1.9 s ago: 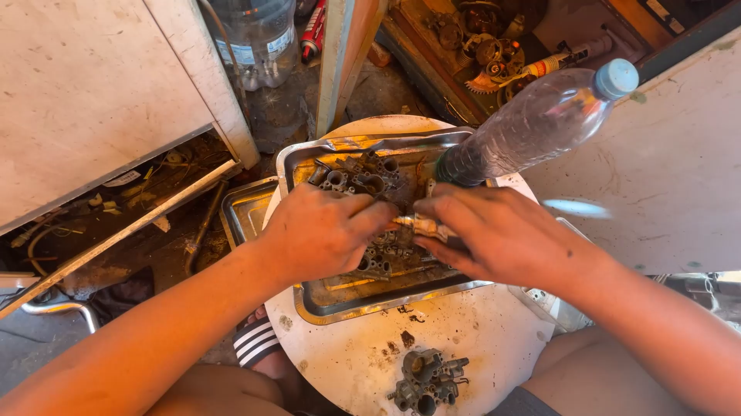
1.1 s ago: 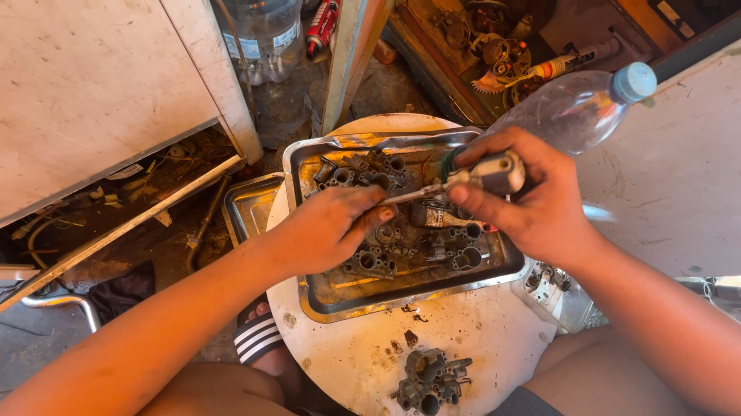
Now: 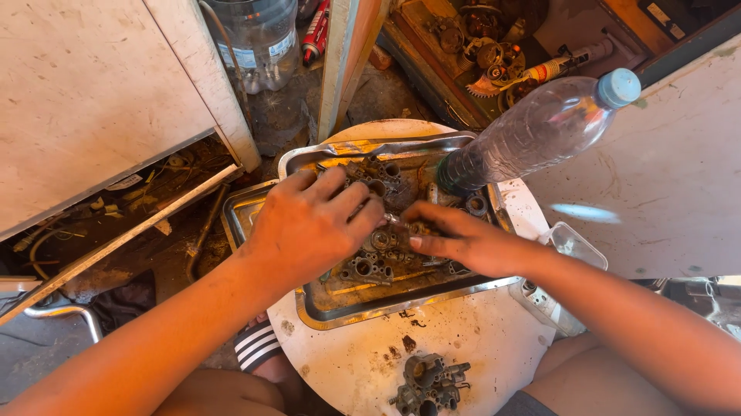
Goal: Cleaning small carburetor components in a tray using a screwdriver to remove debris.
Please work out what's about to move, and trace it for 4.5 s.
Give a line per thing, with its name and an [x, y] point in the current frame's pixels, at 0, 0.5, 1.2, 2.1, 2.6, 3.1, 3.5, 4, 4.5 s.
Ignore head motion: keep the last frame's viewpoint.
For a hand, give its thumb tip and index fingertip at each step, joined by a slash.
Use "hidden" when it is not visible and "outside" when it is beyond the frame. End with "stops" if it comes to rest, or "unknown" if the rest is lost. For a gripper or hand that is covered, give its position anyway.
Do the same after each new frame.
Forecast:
screwdriver with worn yellow-black handle: [403, 224] [417, 206] [412, 238] [407, 182] [382, 195] [379, 216] [476, 185] [515, 221] [521, 239]
left hand: [365, 210]/[376, 205] [397, 222]/[393, 187] [408, 232]/[417, 193] [367, 172]/[378, 125] [359, 164]/[363, 155] [367, 158]/[383, 158] [384, 176]/[380, 166] [473, 238]/[436, 256] [462, 235]/[437, 253]
right hand: [411, 236]/[401, 235] [432, 216]/[401, 223] [421, 239]/[393, 246] [408, 236]/[390, 201] [402, 241]/[388, 202] [397, 279]/[370, 258] [500, 198]/[495, 173] [514, 239]/[522, 202] [623, 196]/[544, 188]

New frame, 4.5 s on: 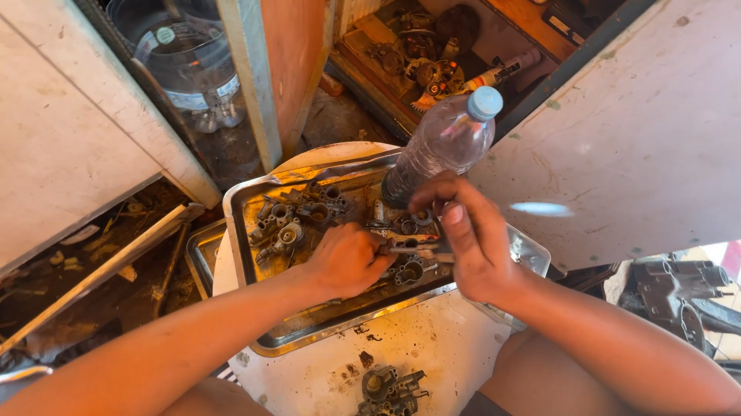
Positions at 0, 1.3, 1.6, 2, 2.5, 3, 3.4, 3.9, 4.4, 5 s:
screwdriver with worn yellow-black handle: [421, 251] [395, 242] [396, 241] [376, 239] [361, 245] [369, 238] [374, 235] [383, 236] [414, 243] [417, 253]
left hand: [388, 251]/[367, 271] [399, 265]/[378, 276] [389, 258]/[375, 257] [371, 254]/[366, 255] [355, 250]/[356, 244] [354, 234]/[359, 232] [356, 238]/[355, 228] [360, 239]/[358, 232] [363, 250]/[366, 239] [362, 254]/[381, 247]
right hand: [460, 208]/[412, 206] [394, 254]/[397, 235] [419, 275]/[418, 263] [387, 250]/[389, 220] [393, 251]/[390, 227] [394, 240]/[391, 220] [409, 250]/[405, 227] [416, 247]/[414, 218] [425, 264]/[412, 228] [421, 280]/[404, 244]

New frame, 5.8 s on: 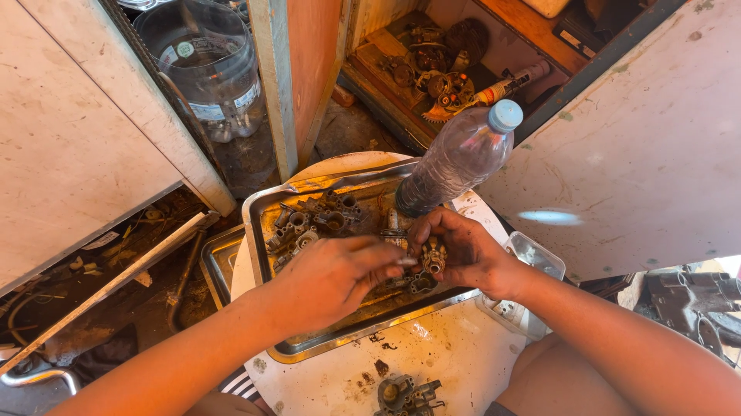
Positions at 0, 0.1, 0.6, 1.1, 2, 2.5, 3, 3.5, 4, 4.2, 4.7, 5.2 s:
screwdriver with worn yellow-black handle: [428, 259] [430, 255] [406, 256] [406, 254] [399, 258] [401, 255] [433, 247] [397, 226] [376, 225] [381, 220] [376, 226] [375, 218]
left hand: [396, 262]/[403, 261] [402, 269]/[401, 266] [380, 270]/[380, 262] [378, 266]/[378, 258] [370, 267]/[380, 235] [366, 272]/[380, 259] [402, 261]/[402, 270] [380, 234]/[379, 241] [370, 244]/[371, 243] [368, 244]/[371, 241] [364, 246]/[367, 243] [367, 240]/[368, 232]
right hand: [433, 279]/[418, 242] [431, 274]/[420, 238] [423, 263]/[420, 238] [423, 262]/[422, 238] [415, 272]/[413, 248] [413, 266]/[408, 247] [425, 265]/[429, 225] [393, 239]/[386, 202] [379, 235]/[361, 199] [382, 224]/[372, 175] [395, 225]/[382, 159] [369, 231]/[359, 189]

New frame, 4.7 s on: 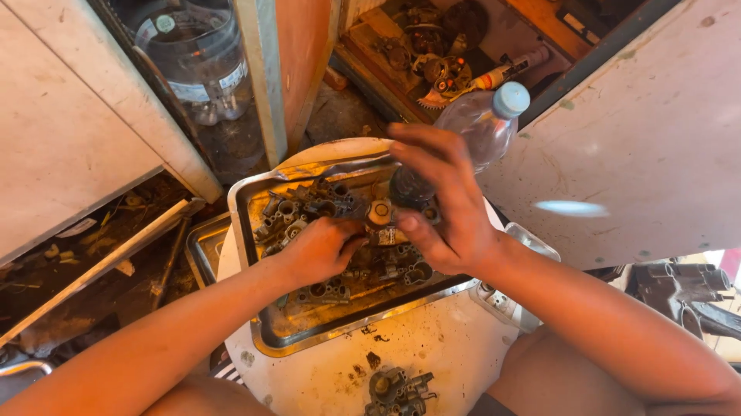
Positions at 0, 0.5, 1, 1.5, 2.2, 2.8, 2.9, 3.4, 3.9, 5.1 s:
screwdriver with worn yellow-black handle: [375, 216] [375, 209] [369, 217] [366, 211] [398, 214] [442, 218] [456, 207] [416, 230] [427, 205] [472, 212]
left hand: [362, 238]/[365, 234] [365, 231]/[366, 222] [372, 234]/[367, 222] [366, 232]/[353, 247] [362, 235]/[354, 240] [369, 241]/[373, 222] [365, 231]/[369, 228] [376, 203]/[387, 203] [375, 209]/[375, 175] [358, 203]/[359, 185]
right hand: [403, 219]/[389, 146] [370, 222]/[360, 178] [376, 227]/[361, 200] [383, 75]/[372, 8] [295, 186]/[312, 157] [471, 231]/[459, 200] [491, 227]/[489, 189] [435, 259]/[425, 234] [445, 239]/[437, 211] [503, 227]/[503, 201]

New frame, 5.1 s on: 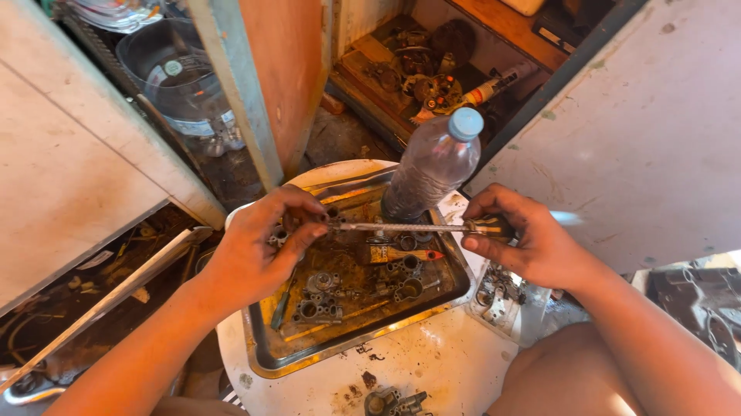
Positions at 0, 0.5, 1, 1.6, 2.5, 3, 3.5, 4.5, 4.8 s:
screwdriver with worn yellow-black handle: [440, 228] [437, 230] [430, 241] [435, 254] [444, 230] [439, 234] [441, 234] [423, 262] [407, 285]
small metal sleeve: [332, 225] [331, 235] [328, 247] [327, 235] [325, 216] [330, 223] [333, 220] [340, 266] hidden
left hand: [319, 227]/[319, 211] [331, 233]/[339, 224] [339, 246]/[339, 244] [345, 249]/[332, 250] [323, 226]/[333, 208] [324, 227]/[318, 207] [323, 227]/[330, 210] [348, 275]/[345, 261] [388, 293]/[396, 276]
right hand: [470, 241]/[469, 215] [472, 241]/[471, 220] [459, 257]/[460, 232] [458, 260]/[457, 255] [474, 240]/[469, 223] [471, 242]/[467, 227] [471, 241]/[467, 226] [446, 271]/[447, 261] [407, 299]/[405, 280]

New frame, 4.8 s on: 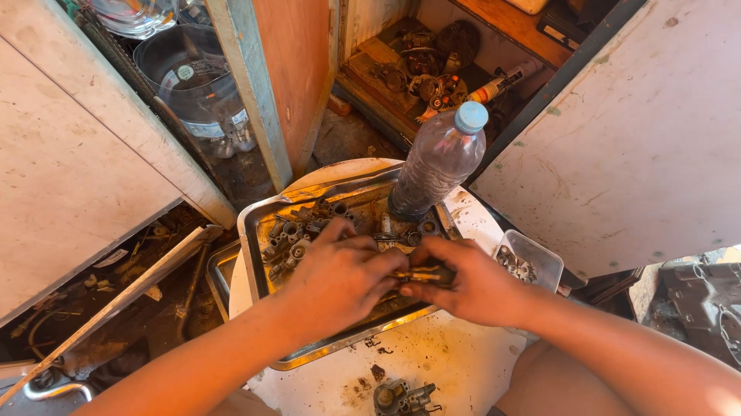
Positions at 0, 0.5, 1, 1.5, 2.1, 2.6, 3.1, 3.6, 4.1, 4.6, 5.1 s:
screwdriver with worn yellow-black handle: [412, 274] [402, 261] [407, 264] [407, 254] [401, 242] [380, 260] [384, 260] [395, 258] [405, 265] [409, 220] [391, 251]
left hand: [393, 282]/[401, 265] [381, 272]/[385, 255] [385, 265]/[395, 258] [375, 261]/[366, 247] [366, 255]/[376, 244] [341, 260]/[334, 258] [367, 258]/[346, 269] [371, 261]/[377, 250] [365, 270]/[389, 262] [403, 287]/[396, 278] [375, 265]/[388, 221]
right hand: [412, 288]/[410, 270] [411, 278]/[404, 251] [411, 282]/[407, 252] [419, 271]/[416, 246] [430, 235]/[426, 238] [534, 206]/[483, 177] [407, 249]/[394, 232] [399, 280]/[390, 256] [397, 275]/[390, 262] [415, 229]/[402, 232] [406, 262]/[387, 269]

